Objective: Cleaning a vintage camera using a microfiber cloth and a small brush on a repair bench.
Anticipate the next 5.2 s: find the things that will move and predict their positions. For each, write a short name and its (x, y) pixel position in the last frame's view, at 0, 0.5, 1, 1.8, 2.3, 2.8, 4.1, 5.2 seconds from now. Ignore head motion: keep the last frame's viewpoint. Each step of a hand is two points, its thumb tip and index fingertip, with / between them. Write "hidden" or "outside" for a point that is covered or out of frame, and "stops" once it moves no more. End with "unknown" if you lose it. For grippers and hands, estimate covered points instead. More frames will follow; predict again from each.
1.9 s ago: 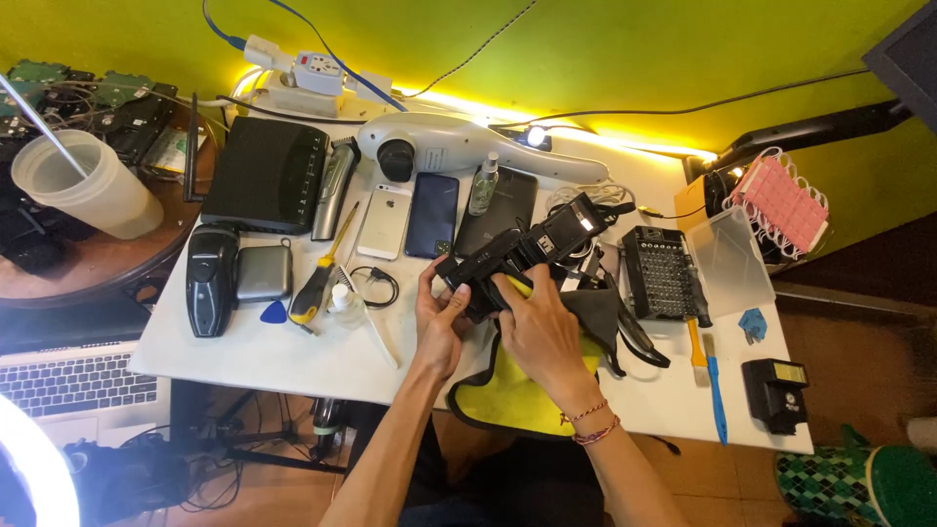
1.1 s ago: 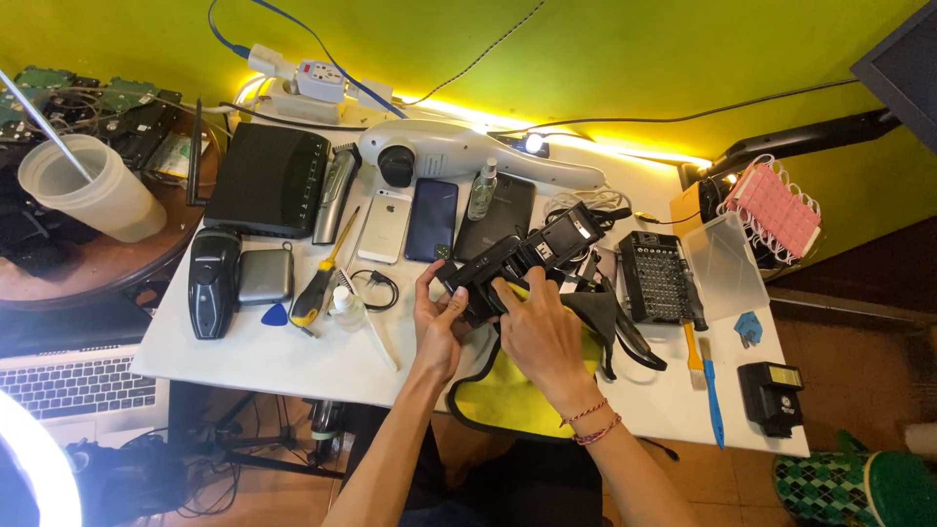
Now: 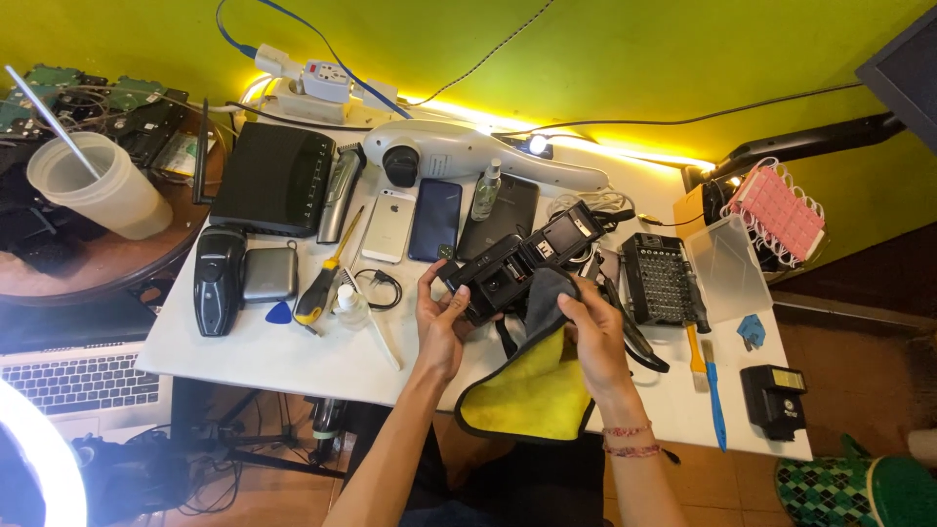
black compact film camera: (490, 277) (490, 279) (488, 268) (487, 280) (486, 285) (490, 286) (482, 288) (465, 279)
yellow and gray microfiber cloth: (533, 373) (533, 375) (552, 361) (565, 348) (530, 364) (534, 367) (541, 368) (532, 377)
left hand: (465, 286)/(445, 262) (462, 286)/(444, 262) (462, 287)/(445, 264) (454, 286)/(451, 272) (456, 288)/(454, 280) (456, 288)/(455, 282) (447, 284)/(455, 275) (429, 279)/(445, 286)
right hand: (560, 297)/(548, 287) (551, 288)/(538, 280) (485, 310)/(473, 287) (616, 293)/(614, 280) (544, 266)/(543, 242) (564, 280)/(559, 253) (593, 318)/(592, 303) (507, 324)/(534, 288)

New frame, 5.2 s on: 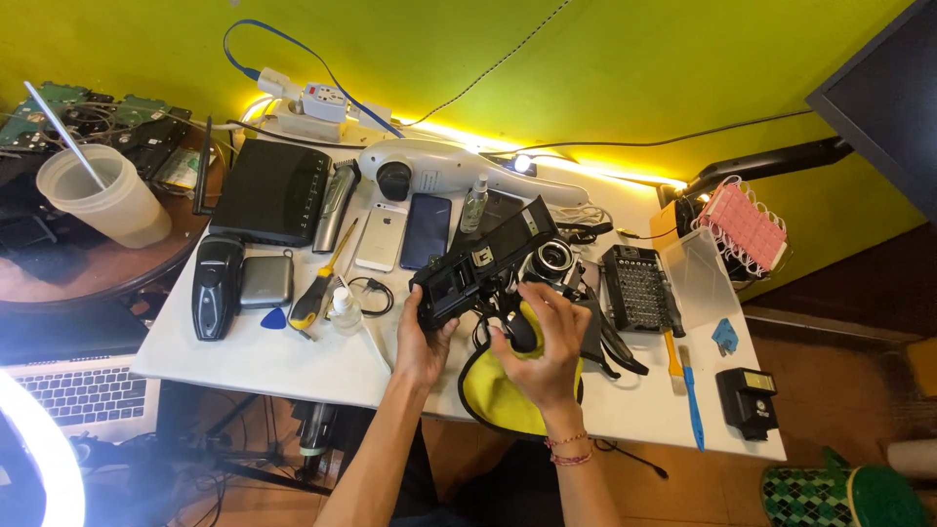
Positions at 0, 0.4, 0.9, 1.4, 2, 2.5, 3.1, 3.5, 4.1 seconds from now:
black compact film camera: (454, 285) (464, 286) (465, 284) (470, 282) (460, 279) (483, 281) (511, 277) stops
left hand: (420, 285)/(435, 293) (428, 283)/(444, 292) (426, 281)/(444, 287) (433, 276)/(453, 285) (421, 279)/(441, 280) (443, 277)/(453, 261) (466, 267)/(477, 265) (498, 285)/(484, 261) (491, 277)/(489, 243)
right hand: (493, 324)/(519, 288) (547, 284)/(538, 289) (509, 302)/(522, 278) (524, 280)/(527, 272) (500, 292)/(512, 269) (604, 277)/(571, 260) (532, 288)/(567, 243) (537, 284)/(576, 245) (523, 295)/(580, 254)

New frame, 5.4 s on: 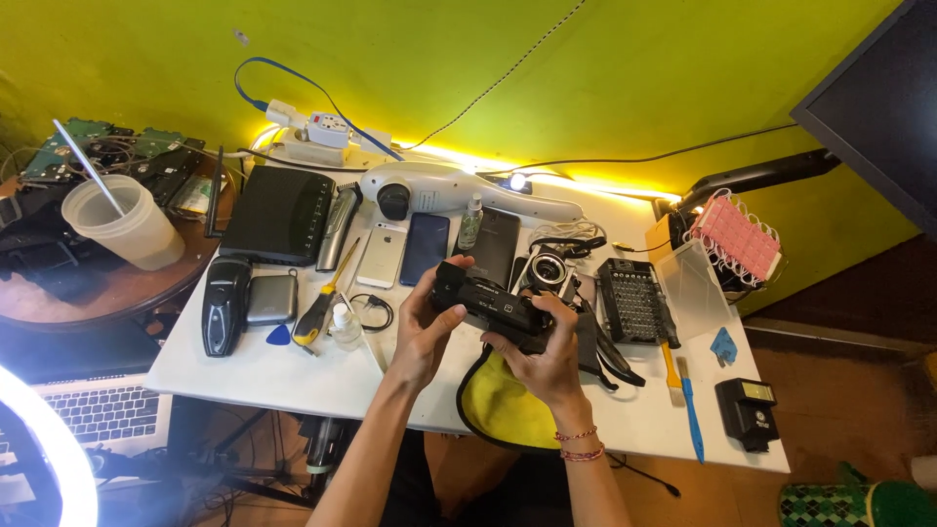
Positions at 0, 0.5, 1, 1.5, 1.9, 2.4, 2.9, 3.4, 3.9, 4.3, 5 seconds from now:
black compact film camera: (490, 306) (488, 303) (486, 292) (451, 259) (474, 286) (492, 312) (496, 336) (510, 333) (575, 310) (598, 320) (718, 364)
left hand: (470, 309)/(463, 259) (468, 302)/(458, 255) (474, 285)/(449, 275) (417, 241)/(463, 234) (464, 247)/(498, 256) (480, 274)/(504, 284) (497, 285)/(515, 304) (492, 273)/(515, 303) (497, 329)/(504, 302) (576, 305)/(615, 213) (702, 372)/(764, 318)
right hand: (491, 331)/(540, 301) (488, 332)/(537, 303) (482, 325)/(527, 301) (513, 328)/(529, 310) (515, 316)/(542, 279) (494, 343)/(539, 272) (481, 374)/(533, 268) (493, 364)/(560, 283) (551, 332)/(643, 288) (575, 342)/(674, 297) (672, 360)/(773, 356)

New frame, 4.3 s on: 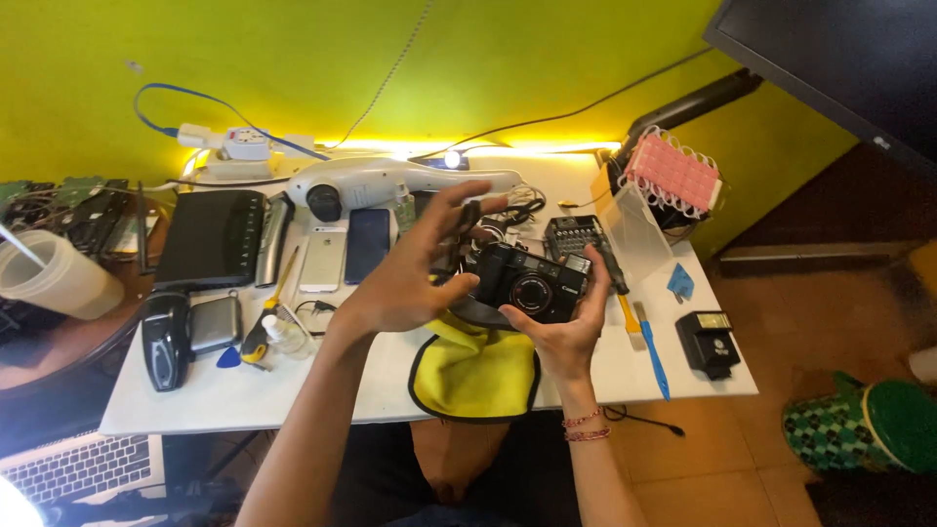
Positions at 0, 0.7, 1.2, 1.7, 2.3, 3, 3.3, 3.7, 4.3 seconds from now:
black compact film camera: (530, 285) (658, 305) (765, 341) (726, 326) (701, 322) (723, 316) (718, 330) (708, 333) (702, 339)
left hand: (479, 276)/(494, 176) (625, 317)/(677, 251) (705, 364)/(757, 301) (673, 367)/(711, 305) (655, 319)/(668, 294) (725, 285)/(720, 256) (705, 281)/(710, 248) (731, 385)/(718, 304) (690, 370)/(713, 313)
right hand: (509, 311)/(600, 248) (608, 310)/(707, 286) (713, 327)/(809, 345) (696, 328)/(745, 345) (672, 331)/(722, 347) (693, 316)/(740, 277) (774, 278)/(785, 266) (751, 319)/(761, 305) (738, 326)/(735, 310)

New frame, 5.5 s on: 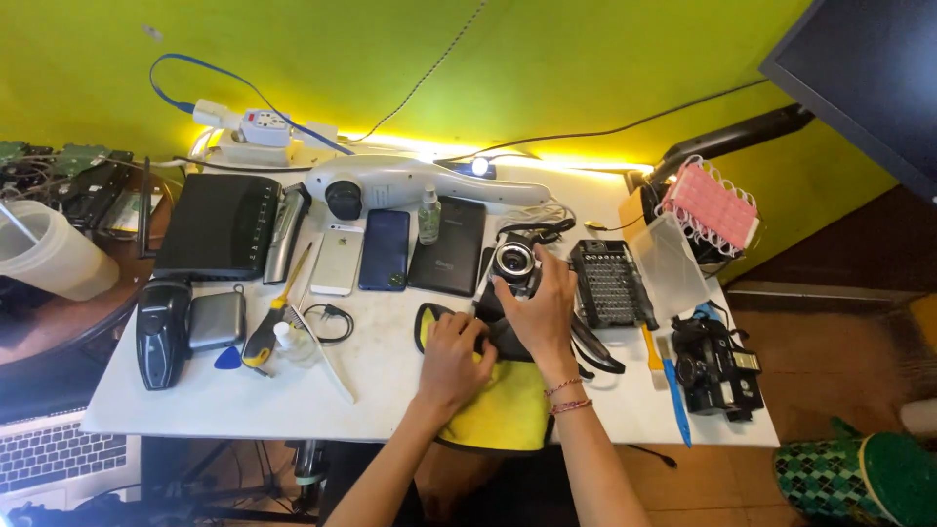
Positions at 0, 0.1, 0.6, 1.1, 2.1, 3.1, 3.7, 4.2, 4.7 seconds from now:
yellow and gray microfiber cloth: (498, 388) (492, 383) (504, 385) (502, 384) (481, 404) stops
silver and black vintage camera with strap: (515, 269) (511, 266) (527, 271) (540, 262) (458, 303) (447, 297) (465, 306) (448, 308) (418, 296)
left hand: (485, 343)/(485, 336) (483, 339)/(483, 332) (500, 340)/(494, 332) (495, 318)/(492, 313) (437, 286)/(467, 301) (421, 291)/(461, 294) (439, 287)/(473, 298) (426, 290)/(454, 300) (351, 308)/(364, 290)
right hand: (498, 284)/(535, 248) (487, 277)/(530, 243) (502, 279)/(540, 248) (515, 269)/(555, 229) (482, 324)/(495, 271) (575, 307)/(564, 288) (529, 294)/(520, 280) (421, 283)/(409, 274) (333, 331)/(317, 324)

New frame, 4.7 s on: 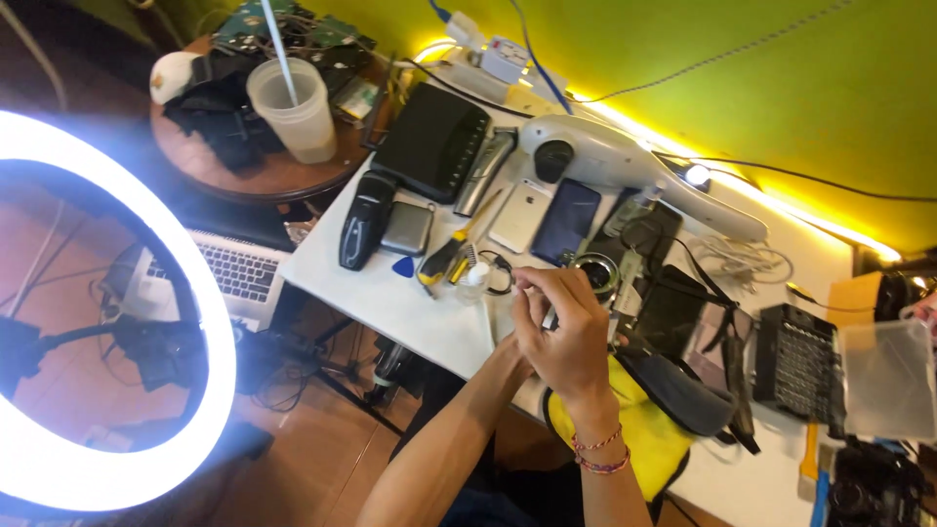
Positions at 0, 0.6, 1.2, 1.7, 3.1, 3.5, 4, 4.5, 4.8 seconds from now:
silver and black vintage camera with strap: (602, 285) (573, 291) (588, 301) (612, 308) (619, 312) (623, 315) (622, 315) (622, 315) (629, 330)
clear spray bottle with white nozzle: (471, 283) (473, 287) (625, 296) (678, 386) hidden hidden hidden hidden (714, 344)
left hand: (534, 270)/(553, 258) (471, 289)/(474, 266) (564, 280)/(598, 301) (589, 290)/(613, 307) (593, 297)/(612, 315) (602, 294)/(616, 308) (603, 290)/(622, 303) (604, 289)/(627, 305) (612, 307)/(636, 321)
right hand: (518, 286)/(512, 275) (463, 279)/(465, 253) (712, 284)/(702, 248) (732, 340)/(699, 327) (672, 366)/(664, 407) (670, 361)/(663, 406) (659, 366)/(657, 414) (669, 365)/(656, 405) (732, 325)/(711, 384)

